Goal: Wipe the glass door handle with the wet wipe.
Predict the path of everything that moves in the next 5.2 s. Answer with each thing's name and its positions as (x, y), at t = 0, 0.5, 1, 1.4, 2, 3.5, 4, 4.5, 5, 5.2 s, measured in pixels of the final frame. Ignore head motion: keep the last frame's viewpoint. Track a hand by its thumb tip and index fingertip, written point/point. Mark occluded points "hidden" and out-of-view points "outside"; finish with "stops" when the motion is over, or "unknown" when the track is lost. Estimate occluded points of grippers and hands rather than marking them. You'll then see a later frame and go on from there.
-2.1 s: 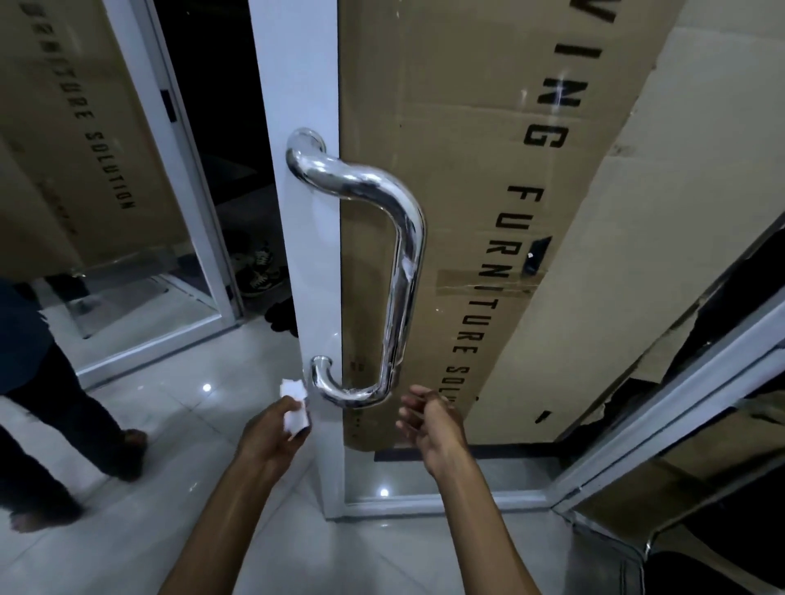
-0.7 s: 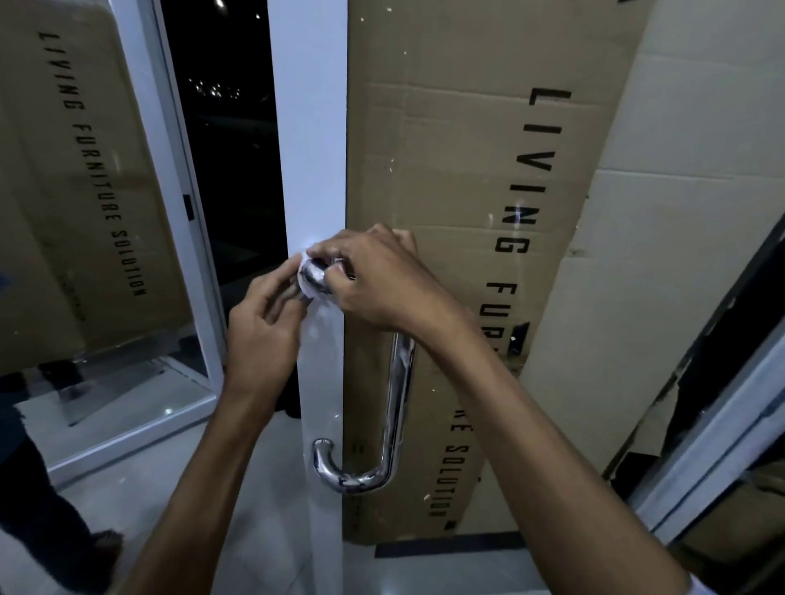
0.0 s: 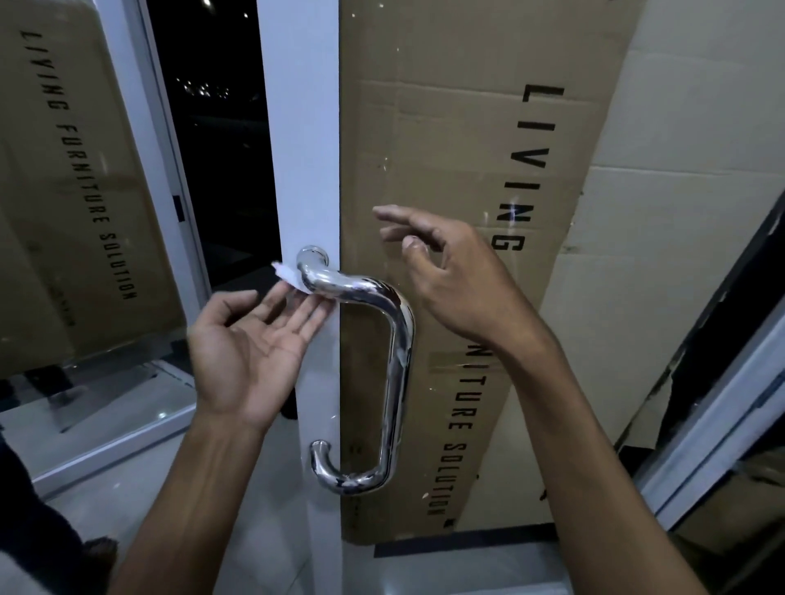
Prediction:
white wet wipe: (291, 276) (323, 297) (348, 310) (382, 323) (386, 318) (392, 346) (385, 379) (383, 372) (387, 375) (383, 387)
left hand: (274, 298)/(304, 274) (272, 306)/(316, 285) (286, 322)/(329, 297) (361, 322)/(376, 301) (392, 337)/(405, 367) (402, 375)/(394, 333) (394, 419)/(393, 362) (400, 425)/(387, 363) (403, 432)/(385, 369) (406, 449)/(383, 381)
right hand: (411, 239)/(381, 207) (411, 273)/(381, 248) (432, 289)/(405, 263) (441, 298)/(419, 267) (444, 313)/(422, 281) (419, 385)/(406, 346) (419, 412)/(420, 356) (419, 427)/(427, 367) (421, 443)/(431, 386) (418, 454)/(428, 393)

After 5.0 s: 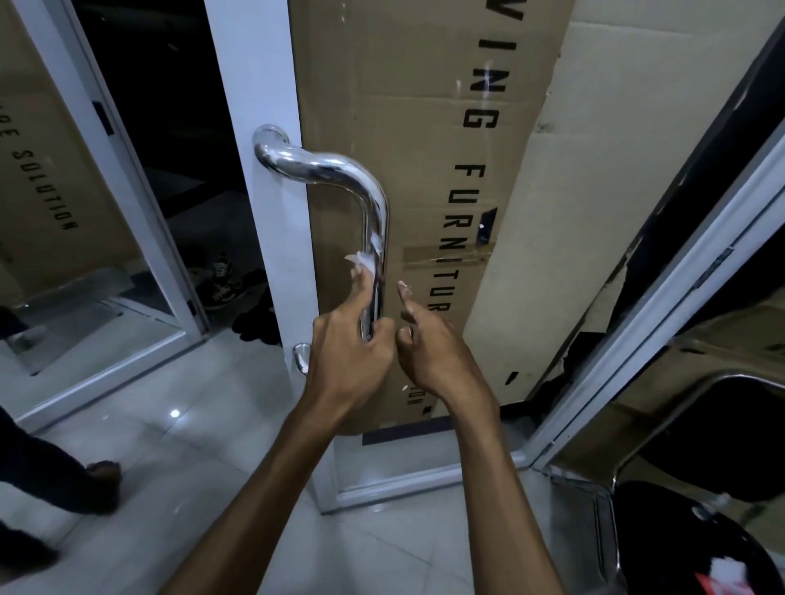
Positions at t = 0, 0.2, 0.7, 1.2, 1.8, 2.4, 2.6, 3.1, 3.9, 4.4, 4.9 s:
white wet wipe: (363, 263) (360, 276) (359, 306) (358, 308) (357, 336) (358, 340) (360, 342) (352, 363) (348, 361) (345, 359) (319, 358)
left hand: (383, 315)/(360, 257) (386, 331)/(360, 271) (385, 353)/(359, 300) (382, 358)/(356, 306) (378, 376)/(362, 329) (369, 386)/(368, 335) (366, 388)/(368, 335) (350, 404)/(352, 363) (319, 376)/(326, 375) (336, 403)/(349, 367) (311, 416)/(328, 367)
right hand: (400, 328)/(407, 276) (397, 337)/(404, 282) (400, 343)/(403, 292) (401, 342)/(404, 292) (399, 344)/(400, 299) (388, 348)/(388, 323) (374, 335)/(380, 321) (364, 353)/(370, 352) (362, 348)/(368, 352) (363, 345)/(371, 351) (366, 341)/(375, 348)

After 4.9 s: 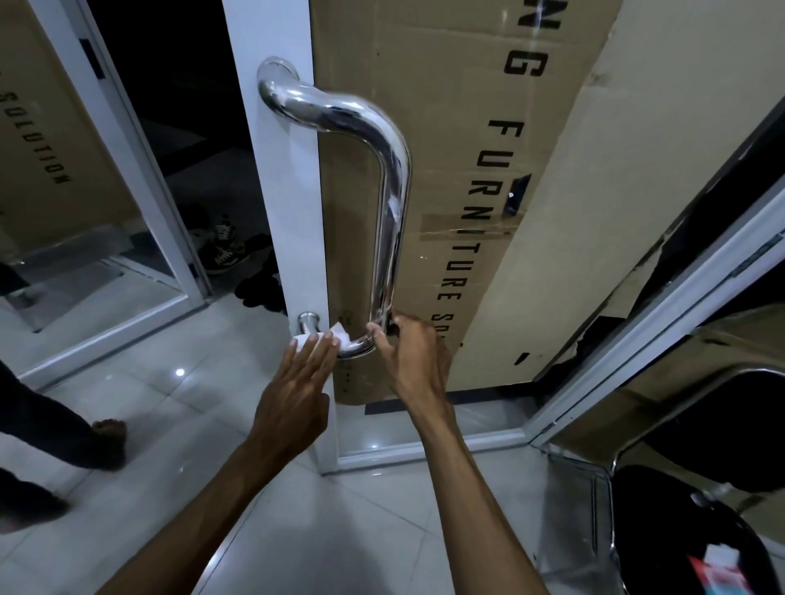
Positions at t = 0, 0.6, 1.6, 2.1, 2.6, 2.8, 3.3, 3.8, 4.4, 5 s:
white wet wipe: (324, 336) (315, 331) (304, 318) (308, 329) (301, 342) (299, 335) (309, 338) (319, 341) (325, 340) (343, 339)
left hand: (314, 396)/(334, 346) (304, 375)/(316, 333) (301, 351)/(301, 319) (292, 356)/(289, 328) (272, 362)/(281, 336) (271, 363)/(288, 338) (271, 360)/(288, 337) (303, 352)/(319, 326) (315, 343)/(322, 321) (323, 339)/(331, 325)
right hand: (375, 321)/(384, 328) (373, 320)/(381, 325) (370, 322)/(382, 318) (309, 366)/(308, 325) (305, 348)/(310, 325) (302, 342)/(307, 324) (313, 356)/(311, 331) (334, 364)/(325, 330) (359, 371)/(335, 338) (375, 349)/(354, 338)

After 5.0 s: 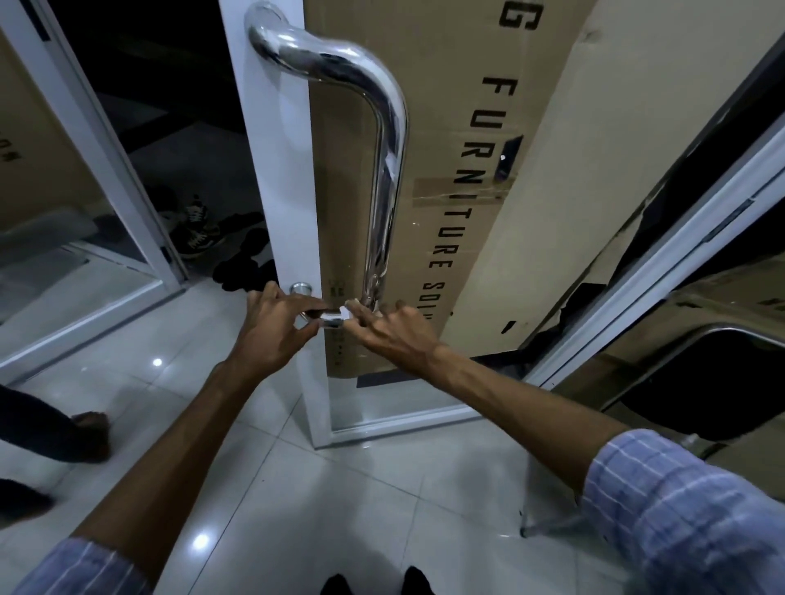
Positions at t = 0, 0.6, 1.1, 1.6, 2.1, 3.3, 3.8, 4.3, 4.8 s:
white wet wipe: (340, 314) (329, 311) (347, 311) (366, 306) (368, 307) (368, 285) (367, 283) (406, 286) (383, 292)
left hand: (319, 315)/(327, 301) (324, 314)/(329, 302) (321, 313)/(330, 302) (321, 315)/(329, 303) (321, 314)/(328, 302) (320, 318)/(327, 304) (322, 320)/(330, 306) (340, 312)/(340, 306) (363, 310)/(359, 304)
right hand: (372, 323)/(350, 313) (356, 331)/(337, 310) (377, 328)/(347, 312) (393, 315)/(355, 309) (398, 314)/(370, 309) (399, 291)/(364, 277) (397, 290)/(382, 270) (420, 289)/(422, 282) (390, 291)/(388, 289)

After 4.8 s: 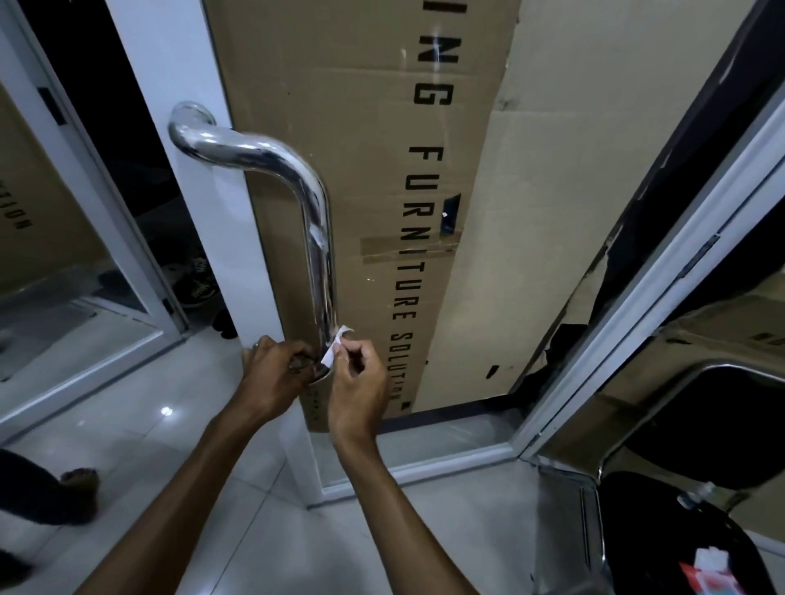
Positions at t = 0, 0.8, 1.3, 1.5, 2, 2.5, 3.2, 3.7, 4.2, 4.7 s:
white wet wipe: (335, 347) (329, 340) (321, 334) (321, 335) (322, 318) (317, 301) (312, 288) (311, 259) (311, 258) (307, 254)
left hand: (320, 364)/(317, 358) (318, 366)/(310, 367) (318, 366)/(314, 365) (317, 365)/(314, 363) (316, 365)/(313, 365) (314, 361)/(306, 367) (313, 360)/(305, 365) (313, 361)/(299, 368) (311, 362)/(294, 369) (317, 364)/(305, 362)
right hand: (342, 346)/(339, 343) (332, 345)/(333, 349) (323, 341)/(328, 338) (324, 343)/(325, 340) (323, 324)/(329, 324) (318, 307)/(328, 311) (311, 292)/(327, 298) (311, 265)/(327, 269) (310, 264)/(324, 268) (307, 258)/(324, 262)

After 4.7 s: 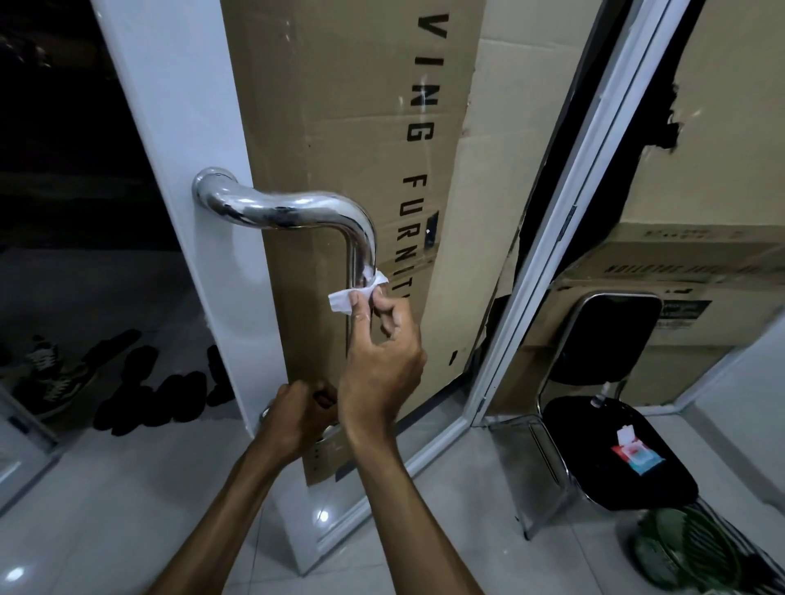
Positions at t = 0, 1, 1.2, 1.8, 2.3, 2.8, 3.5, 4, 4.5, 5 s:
white wet wipe: (356, 293) (363, 258) (366, 266) (368, 246) (355, 218) (407, 214) (375, 216) (318, 213) (251, 203) (344, 214)
left hand: (347, 402)/(337, 404) (340, 409)/(336, 418) (344, 409)/(343, 413) stops
right hand: (362, 297)/(371, 297) (372, 264)/(382, 252) (375, 271)/(387, 256) (373, 263)/(386, 245) (357, 229)/(381, 189) (423, 199)/(419, 199) (375, 248)/(385, 222) (327, 237)/(327, 206) (270, 225)/(250, 195) (301, 380)/(334, 352)

